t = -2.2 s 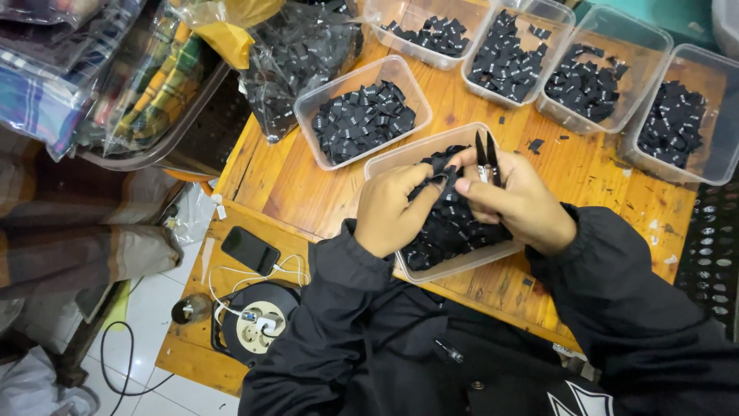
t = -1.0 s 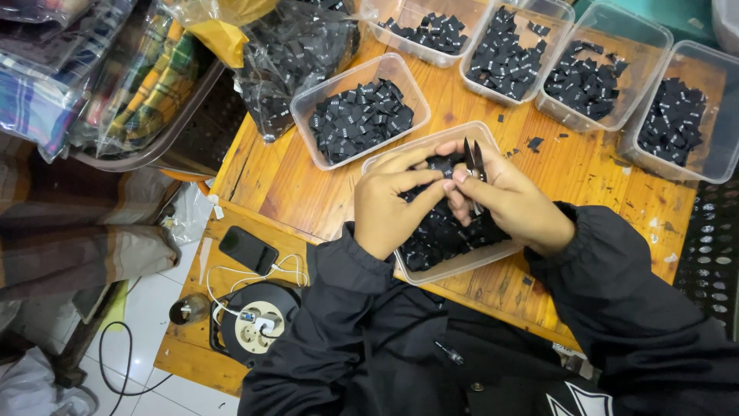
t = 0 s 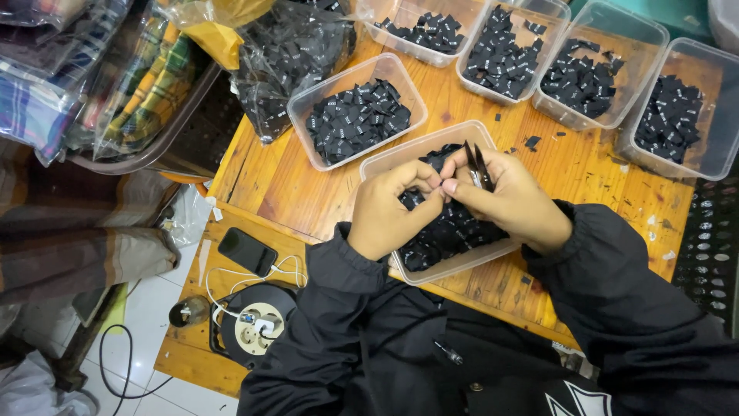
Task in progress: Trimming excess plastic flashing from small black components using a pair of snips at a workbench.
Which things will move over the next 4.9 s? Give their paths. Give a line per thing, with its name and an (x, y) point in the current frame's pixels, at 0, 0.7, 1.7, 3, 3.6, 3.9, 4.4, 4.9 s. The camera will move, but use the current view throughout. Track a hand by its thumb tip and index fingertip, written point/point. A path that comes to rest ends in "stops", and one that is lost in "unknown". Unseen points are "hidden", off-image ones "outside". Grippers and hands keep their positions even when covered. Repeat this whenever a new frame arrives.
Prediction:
black thread snips: (478, 171) (481, 171) (457, 191) (453, 191) (472, 175) (480, 170) (481, 165) (467, 178)
small black piece: (442, 185) (443, 181) (441, 183) (439, 184) (443, 171) (444, 173) (445, 162) (448, 157)
left hand: (444, 193)/(438, 188) (444, 185)/(443, 182) (438, 187)/(437, 196) (437, 189)/(436, 196) (440, 178)/(442, 174) (443, 176)/(441, 167) (436, 168)/(437, 163) (449, 162)/(452, 154)
right hand: (444, 187)/(442, 175) (478, 142)/(452, 170) (450, 172)/(454, 214) (447, 174)/(463, 213) (442, 198)/(445, 195) (448, 185)/(439, 180) (483, 147)/(455, 165) (470, 160)/(446, 186)

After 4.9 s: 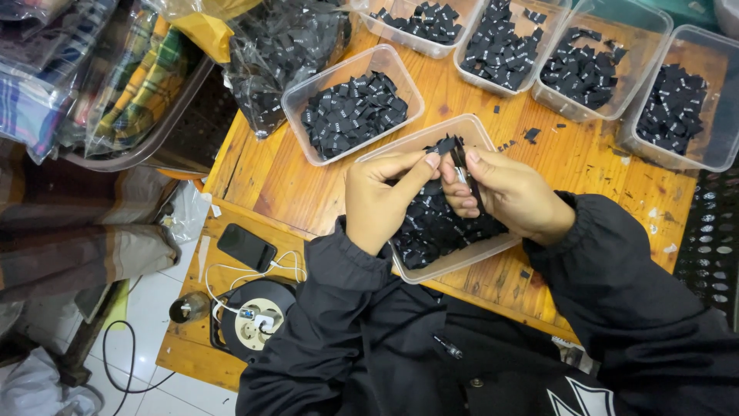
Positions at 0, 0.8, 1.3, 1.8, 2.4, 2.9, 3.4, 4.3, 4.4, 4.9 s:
black thread snips: (464, 172) (465, 170) (465, 167) (465, 169) (462, 168) (461, 168) (461, 168) (481, 150) (483, 151) (597, 129)
small black piece: (443, 150) (446, 155) (446, 154) (446, 153) (445, 153) (443, 153) (443, 154) (441, 167) (442, 168) hidden
left hand: (445, 155)/(448, 147) (445, 162)/(446, 154) (445, 163)/(445, 155) (439, 161)/(442, 154) (439, 159)/(442, 155) (437, 159)/(439, 155) (437, 161)/(440, 156) (433, 169)/(440, 166) (434, 169)/(442, 166) (435, 206)/(436, 198)
right hand: (467, 154)/(442, 180) (465, 151)/(452, 183) (466, 151)/(455, 181) (466, 151)/(457, 183) (466, 151)/(457, 183) (463, 153)/(457, 189) (463, 153)/(460, 187) (452, 164)/(449, 163) (451, 166)/(451, 160) (541, 112)/(545, 108)

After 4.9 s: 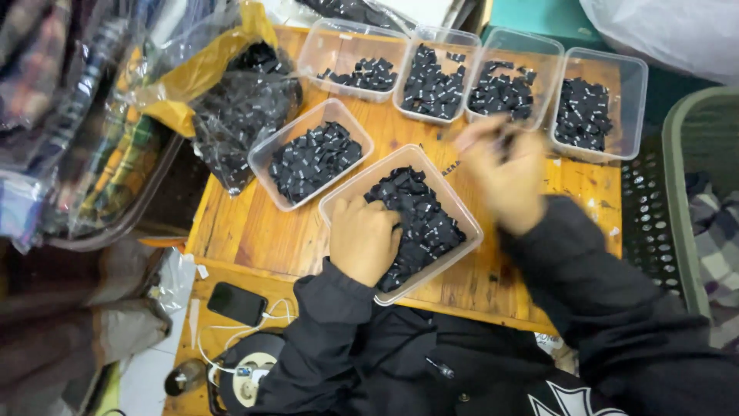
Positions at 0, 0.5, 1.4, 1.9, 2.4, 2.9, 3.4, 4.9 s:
black thread snips: (503, 144) (636, 96) (452, 175) (437, 182) (442, 192) (446, 203) (438, 204) (456, 192)
left hand: (396, 231)/(396, 223) (402, 210)/(407, 202) (377, 204)/(393, 184) (381, 205)/(398, 180) (367, 193)/(395, 172) (354, 191)/(387, 173) (386, 231)/(412, 183) (407, 216)/(407, 210)
right hand: (459, 137)/(460, 134) (616, 84)/(618, 97) (416, 183)/(413, 178) (404, 190)/(403, 185) (394, 222)/(386, 212) (410, 198)/(410, 198) (429, 207)/(413, 203) (422, 200)/(418, 192)

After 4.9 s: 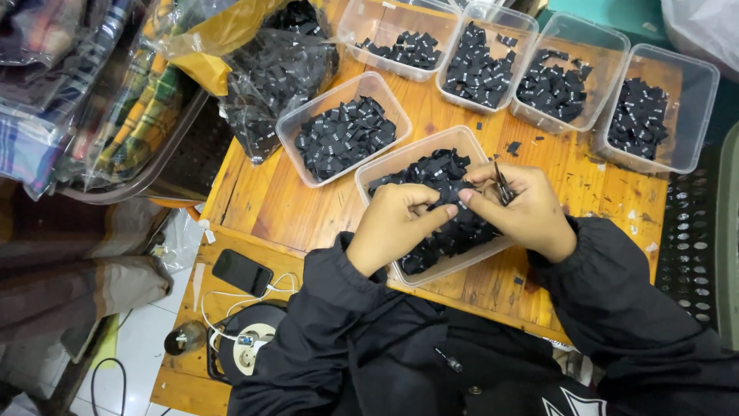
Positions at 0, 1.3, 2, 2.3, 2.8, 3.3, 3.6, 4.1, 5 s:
black thread snips: (503, 188) (504, 183) (511, 183) (500, 188) (484, 210) (470, 199) (465, 197) stops
left hand: (445, 207)/(444, 201) (434, 202)/(453, 191) (436, 193)/(444, 191) (441, 194)/(448, 191) (449, 187)/(457, 183) (444, 191)/(444, 179) (447, 192)/(449, 185) (446, 198)/(450, 189) (442, 201)/(448, 194)
right hand: (463, 193)/(461, 183) (470, 185)/(465, 189) (521, 157)/(471, 162) (460, 196)/(457, 184) (449, 206)/(459, 213) (469, 181)/(457, 221) (467, 181)/(463, 223) (462, 183)/(474, 227) (462, 183)/(479, 223)

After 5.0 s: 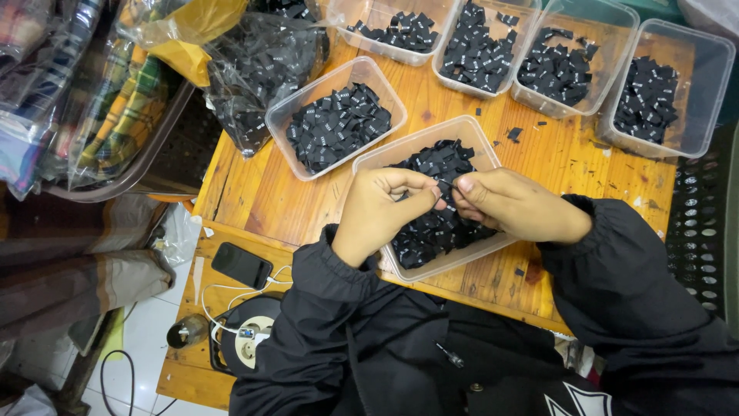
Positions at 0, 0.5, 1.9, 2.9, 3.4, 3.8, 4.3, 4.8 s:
black thread snips: (458, 191) (482, 182) (481, 182) (468, 172) (458, 188) stops
left hand: (438, 193)/(444, 185) (445, 187)/(444, 174) (438, 175)/(441, 175) (443, 186)/(441, 180) (442, 194)/(438, 194) stops
right hand: (459, 174)/(477, 215) (446, 208)/(448, 190) (456, 188)/(445, 195) (464, 175)/(439, 193) (464, 174)/(450, 212) (459, 174)/(462, 219) stops

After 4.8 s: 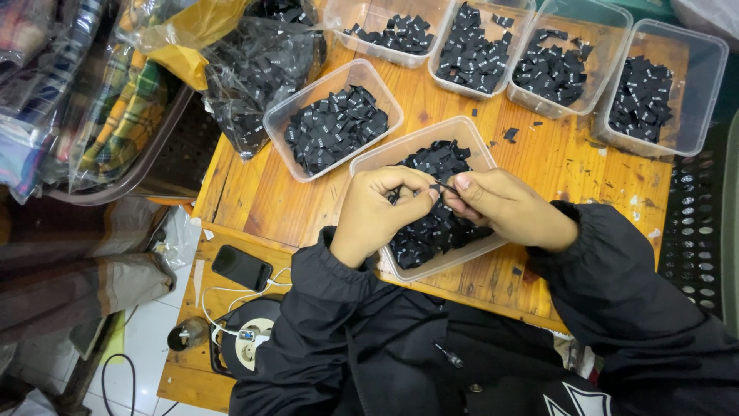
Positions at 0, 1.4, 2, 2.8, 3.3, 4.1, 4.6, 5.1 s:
black thread snips: (453, 191) (488, 174) (468, 180) (464, 174) (462, 174) (488, 168) (516, 150) (392, 79)
clear plastic tub of black pieces: (434, 200) (434, 200) (434, 200) (434, 200) (434, 200) (434, 200) (441, 178) (417, 172)
small black piece: (438, 187) (447, 177) (446, 170) (448, 171) (447, 170) (446, 182) hidden hidden
left hand: (437, 196)/(433, 198) (442, 185)/(439, 180) (443, 179)/(443, 167) (446, 185)/(445, 171) (444, 184)/(444, 170) (438, 187)/(444, 180) (343, 157)/(372, 137) (303, 120)/(368, 110)
right hand: (456, 172)/(463, 218) (495, 142)/(464, 176) (474, 163)/(451, 195) (470, 158)/(461, 198) (469, 158)/(464, 199) (457, 181)/(456, 173) (482, 159)/(482, 163) (373, 88)/(379, 94)

